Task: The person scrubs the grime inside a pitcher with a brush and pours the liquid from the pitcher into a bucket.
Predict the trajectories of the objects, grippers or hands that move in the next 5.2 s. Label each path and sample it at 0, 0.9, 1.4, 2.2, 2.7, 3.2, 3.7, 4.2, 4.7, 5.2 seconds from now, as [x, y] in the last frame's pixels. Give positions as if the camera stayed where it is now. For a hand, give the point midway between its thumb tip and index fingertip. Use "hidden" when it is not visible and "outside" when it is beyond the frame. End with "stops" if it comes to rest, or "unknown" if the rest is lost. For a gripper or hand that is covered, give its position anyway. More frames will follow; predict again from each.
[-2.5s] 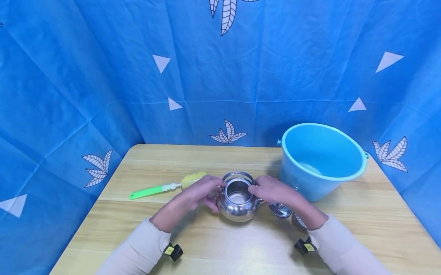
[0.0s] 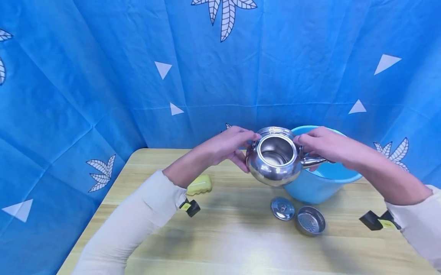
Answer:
stainless steel pitcher (round teapot): [274, 157] [307, 136] [315, 134] [321, 131] [324, 132] [323, 132] [324, 131] [328, 132] [331, 131] [335, 131]
left hand: [258, 142] [290, 123] [299, 121] [305, 120] [306, 124] [307, 127] [310, 131] [313, 134] [315, 137] [318, 138]
right hand: [291, 145] [329, 120] [337, 120] [341, 120] [341, 124] [342, 128] [345, 134] [347, 136] [351, 139] [353, 139]

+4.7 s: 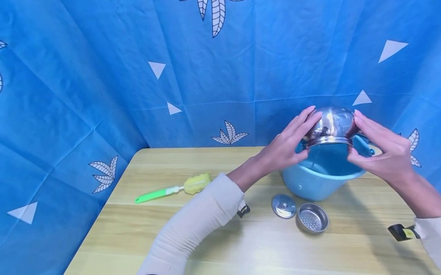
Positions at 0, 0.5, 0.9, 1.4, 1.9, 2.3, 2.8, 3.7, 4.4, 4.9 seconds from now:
stainless steel pitcher (round teapot): [329, 126] [333, 126] [334, 125] [336, 123] [337, 121] [337, 120] [340, 118] [343, 115] [337, 116] [333, 118]
left hand: [314, 132] [317, 133] [318, 133] [318, 132] [319, 131] [322, 130] [328, 129] [331, 127] [326, 128] [322, 130]
right hand: [351, 133] [353, 133] [354, 134] [355, 134] [356, 134] [356, 134] [358, 135] [361, 133] [357, 125] [355, 123]

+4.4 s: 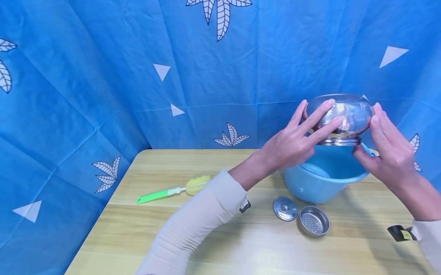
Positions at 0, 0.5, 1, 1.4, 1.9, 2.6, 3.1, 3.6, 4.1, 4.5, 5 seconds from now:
stainless steel pitcher (round teapot): [339, 119] [334, 121] [331, 124] [327, 125] [321, 131] [308, 140] [297, 146] [282, 152] [267, 159] [261, 166] [253, 172]
left hand: [328, 131] [324, 133] [319, 135] [314, 133] [308, 134] [296, 133] [282, 134] [267, 136] [254, 143] [249, 148] [242, 153]
right hand: [359, 128] [357, 126] [354, 129] [349, 128] [344, 130] [331, 134] [314, 134] [296, 138] [280, 146] [273, 151] [264, 156]

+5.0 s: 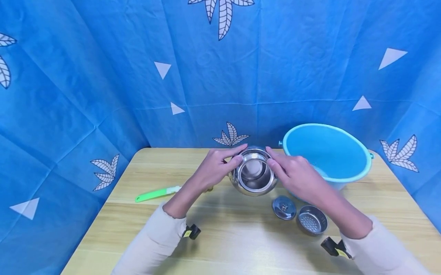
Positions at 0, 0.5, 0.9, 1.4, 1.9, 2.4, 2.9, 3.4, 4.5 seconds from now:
stainless steel pitcher (round teapot): [254, 171] [248, 177] [248, 181] [245, 183] [246, 186] stops
left hand: [242, 151] [239, 157] [239, 161] [238, 164] [238, 169] [237, 172] [235, 174] [235, 173] [234, 170]
right hand: [264, 155] [258, 161] [256, 165] [254, 167] [255, 175] stops

